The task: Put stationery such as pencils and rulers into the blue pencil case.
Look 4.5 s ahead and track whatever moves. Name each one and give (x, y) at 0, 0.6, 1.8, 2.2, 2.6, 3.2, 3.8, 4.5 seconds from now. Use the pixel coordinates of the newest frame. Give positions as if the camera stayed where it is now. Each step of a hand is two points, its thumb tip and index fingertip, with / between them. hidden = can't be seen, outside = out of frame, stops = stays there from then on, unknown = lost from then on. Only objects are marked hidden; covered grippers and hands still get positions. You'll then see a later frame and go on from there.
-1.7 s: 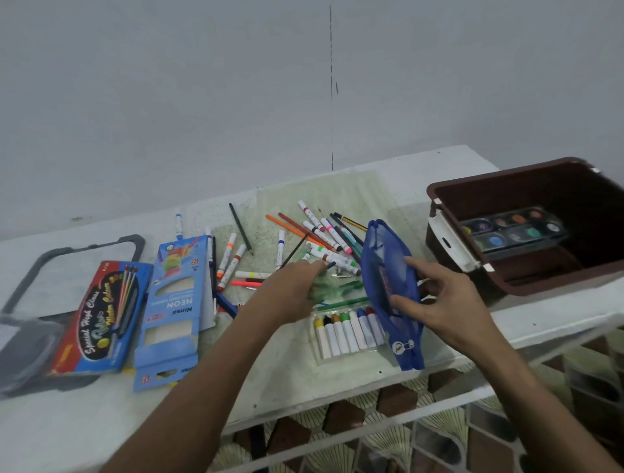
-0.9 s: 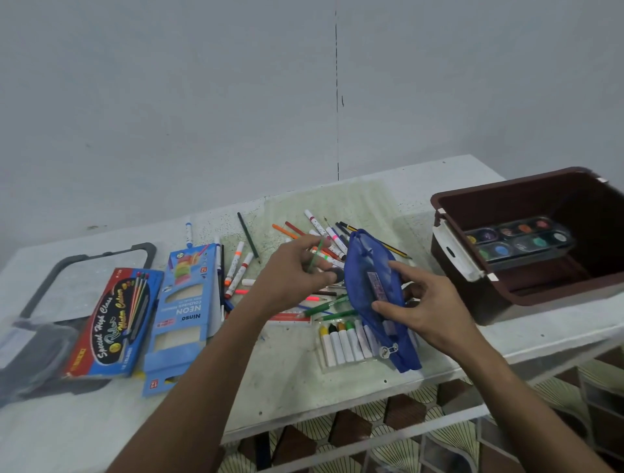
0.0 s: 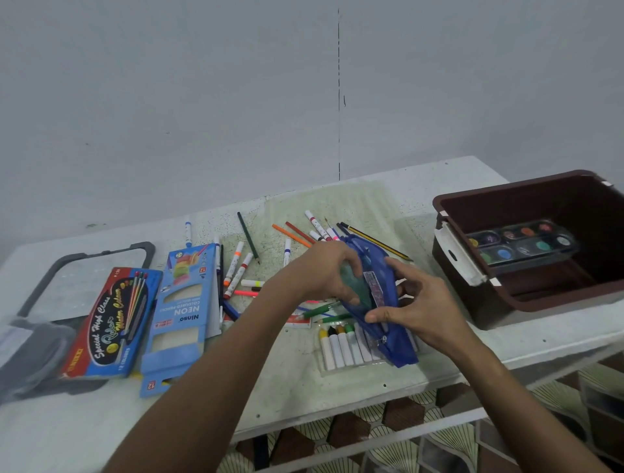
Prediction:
blue mesh pencil case: (380, 297) (375, 285) (400, 303) (400, 304) (397, 303) (382, 293) (383, 295) (392, 296)
bright green pen: (322, 309) (322, 309) (331, 266) (341, 281) (344, 262) (363, 251) (376, 273) (395, 275)
left hand: (361, 301)/(361, 274) (344, 262)/(350, 231) (316, 274)/(320, 265) (333, 283)/(330, 269) (334, 269)/(324, 275) (358, 269)/(339, 282) (379, 270)/(363, 255) (354, 253)/(352, 250)
right hand: (369, 322)/(381, 258) (381, 296)/(391, 247) (404, 311)/(415, 270) (404, 313)/(417, 271) (397, 313)/(410, 269) (378, 302)/(393, 258) (376, 314)/(393, 258) (402, 302)/(410, 262)

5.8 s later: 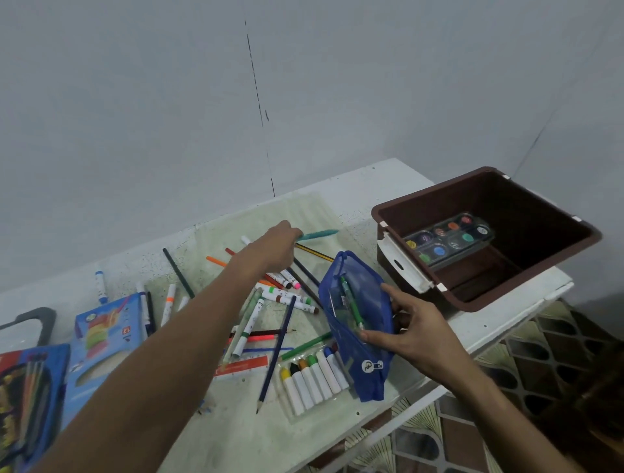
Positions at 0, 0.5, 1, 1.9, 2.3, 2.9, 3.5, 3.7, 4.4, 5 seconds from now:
blue mesh pencil case: (358, 322) (356, 321) (331, 313) (320, 305) (329, 306) (333, 309) (326, 303) (310, 307) (308, 313) (307, 314)
bright green pen: (352, 302) (352, 301) (333, 295) hidden hidden hidden (315, 292) (297, 297) (289, 304) (288, 306)
teal pen and yellow-black pencil: (316, 242) (318, 246) (289, 229) (313, 308) (328, 308) (329, 310) (326, 317) (311, 319) (299, 327) (296, 330)
left hand: (289, 243)/(300, 236) (309, 256)/(310, 245) (280, 239)/(276, 239) (294, 293)/(298, 301) (327, 276)/(317, 282) (322, 313)/(323, 302) (292, 294)/(287, 255) (270, 307)/(272, 282) (254, 368)/(248, 336) (248, 355)/(243, 334)
right hand: (359, 336)/(374, 280) (360, 337)/(380, 279) (332, 334)/(343, 268) (308, 325)/(326, 263) (320, 317)/(327, 266) (333, 305)/(336, 280) (334, 300)/(323, 265) (328, 308)/(325, 275) (324, 315)/(325, 276) (322, 317)/(323, 277)

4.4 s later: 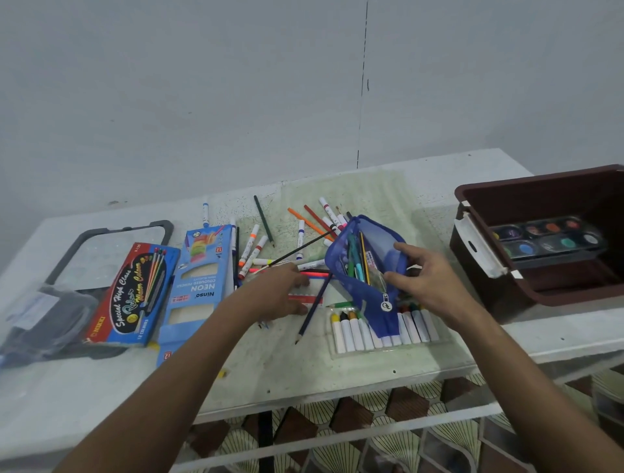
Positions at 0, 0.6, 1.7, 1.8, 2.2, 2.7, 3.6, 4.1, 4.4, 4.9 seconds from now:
blue mesh pencil case: (368, 271) (366, 272) (365, 273) (364, 273) (355, 272) (339, 267) (359, 274) (370, 279) (368, 283) (367, 288)
bright green pen: (352, 258) (350, 260) (351, 260) (351, 260) (345, 261) (326, 254) hidden hidden hidden hidden
teal pen and yellow-black pencil: (361, 258) (360, 259) (360, 259) (359, 260) (353, 260) (332, 255) (348, 259) hidden hidden hidden
red and white ruler card: (302, 299) (305, 291) (305, 257) (293, 254) (222, 224) (219, 239) (336, 265) (373, 282) (365, 282) (356, 286)
left hand: (309, 306)/(309, 281) (306, 295)/(306, 278) (296, 262)/(299, 237) (295, 250)/(295, 227) (219, 215)/(219, 193) (224, 249)/(218, 236) (342, 248)/(337, 247) (370, 251)/(364, 248) (366, 251)/(356, 261) (374, 274)/(365, 266)
right hand: (383, 275)/(391, 243) (380, 277)/(389, 243) (375, 275)/(386, 243) (373, 275)/(385, 242) (363, 275)/(371, 236) (351, 274)/(359, 232) (362, 285)/(371, 242) (375, 286)/(384, 246) (372, 295)/(379, 245) (383, 304)/(374, 255)

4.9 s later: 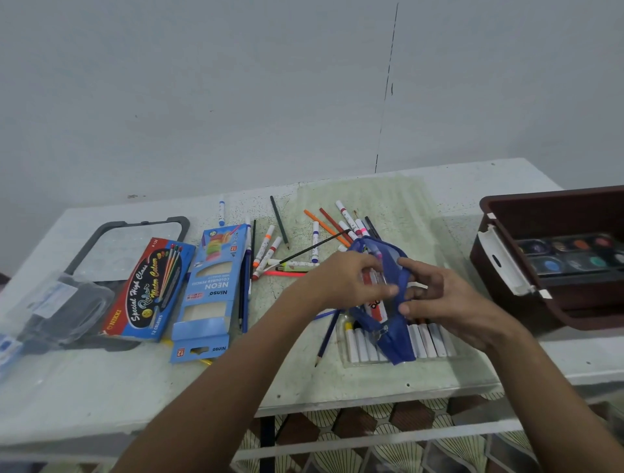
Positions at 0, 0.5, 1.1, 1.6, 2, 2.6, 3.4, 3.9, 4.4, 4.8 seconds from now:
blue mesh pencil case: (384, 297) (382, 295) (387, 293) (400, 294) (414, 295) (412, 294) (385, 276) (323, 271) (305, 276) (305, 278)
red and white ruler card: (374, 295) (374, 283) (383, 287) (392, 282) (404, 283) (405, 285) (380, 266) (316, 263) (298, 267) (299, 270)
pale green pen: hidden hidden hidden (329, 274) (334, 272) (399, 270) (370, 261) (306, 261) (289, 265) (289, 267)
light blue neon pencil box: (210, 292) (210, 292) (210, 292) (210, 292) (210, 292) (210, 292) (210, 292) (210, 292) (195, 287) (210, 243)
left hand: (392, 284)/(382, 275) (391, 277)/(373, 274) (376, 270)/(369, 241) (316, 280)/(314, 253) (317, 280)/(320, 254) (396, 275)/(398, 275) (359, 253)/(363, 259) (297, 256)/(299, 232) (251, 268)/(225, 237) (222, 265)/(218, 237)
right hand: (402, 317)/(392, 264) (400, 299)/(400, 256) (387, 301)/(390, 262) (411, 302)/(420, 263) (426, 303)/(437, 261) (412, 304)/(428, 258) (393, 292)/(401, 239) (329, 281)/(333, 240) (312, 280)/(318, 249) (311, 283)/(320, 242)

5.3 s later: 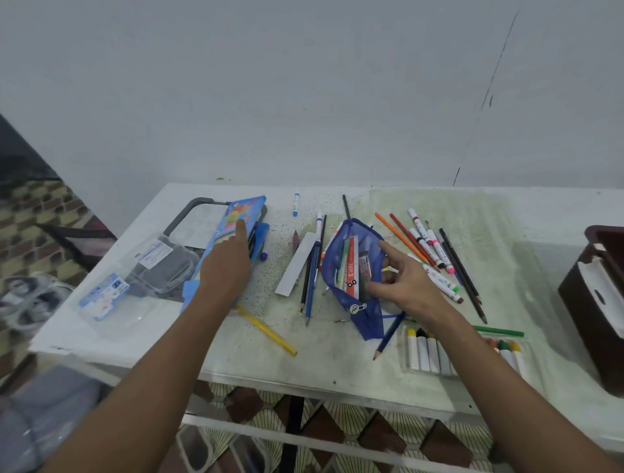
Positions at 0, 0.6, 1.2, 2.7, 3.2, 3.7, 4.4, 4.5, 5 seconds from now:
blue mesh pencil case: (356, 276) (359, 275) (359, 275) (367, 278) stops
white ruler strip and purple pen: (295, 262) (295, 262) (290, 256) (345, 252) (367, 268) stops
small blue sharpener: hidden hidden (307, 241) (307, 241) (307, 241) (307, 241) (307, 241) (307, 241) (357, 255)
left hand: (238, 249)/(235, 216) (271, 251)/(257, 231) (283, 256)/(273, 242) (338, 255)/(335, 267) (350, 251)/(355, 238) (365, 276)/(344, 245) (306, 248)/(307, 228) (309, 246)/(307, 234) (364, 262)/(360, 244)
right hand: (364, 284)/(375, 239) (367, 285)/(383, 245) (369, 284)/(385, 245) (370, 290)/(390, 244) (378, 291)/(395, 247) (378, 292)/(382, 252) (376, 285)/(390, 244) (375, 286)/(389, 243) (379, 287)/(390, 249)

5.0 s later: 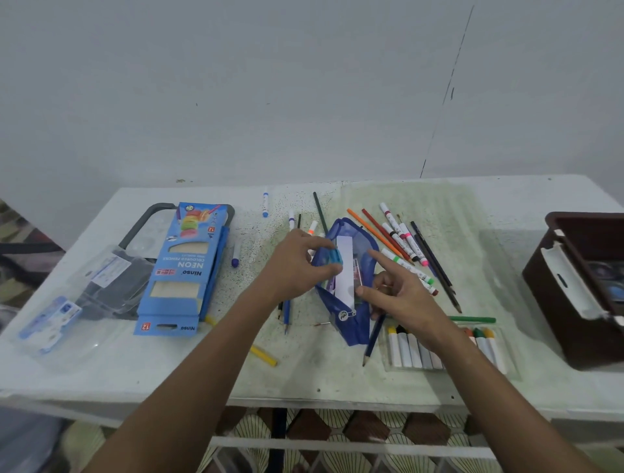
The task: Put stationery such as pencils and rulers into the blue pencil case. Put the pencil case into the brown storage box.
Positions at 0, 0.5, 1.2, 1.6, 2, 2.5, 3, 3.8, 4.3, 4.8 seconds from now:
blue mesh pencil case: (349, 279) (365, 284) (358, 274) (381, 270) (389, 255) (472, 226) outside outside outside outside
white ruler strip and purple pen: (344, 273) (360, 279) (357, 265) hidden hidden hidden hidden hidden hidden hidden
small blue sharpener: (333, 257) (349, 268) (339, 265) hidden hidden hidden hidden hidden hidden hidden
left hand: (341, 263)/(335, 244) (354, 291)/(352, 277) (362, 303)/(367, 299) (380, 255)/(383, 242) (317, 221)/(315, 227) (423, 224)/(396, 181) outside outside (614, 312)/(609, 286) outside/(616, 299)
right hand: (357, 288)/(366, 248) (358, 334)/(386, 273) (366, 321)/(392, 274) (397, 284)/(423, 251) (461, 251)/(497, 228) (553, 202)/(585, 189) outside outside outside outside

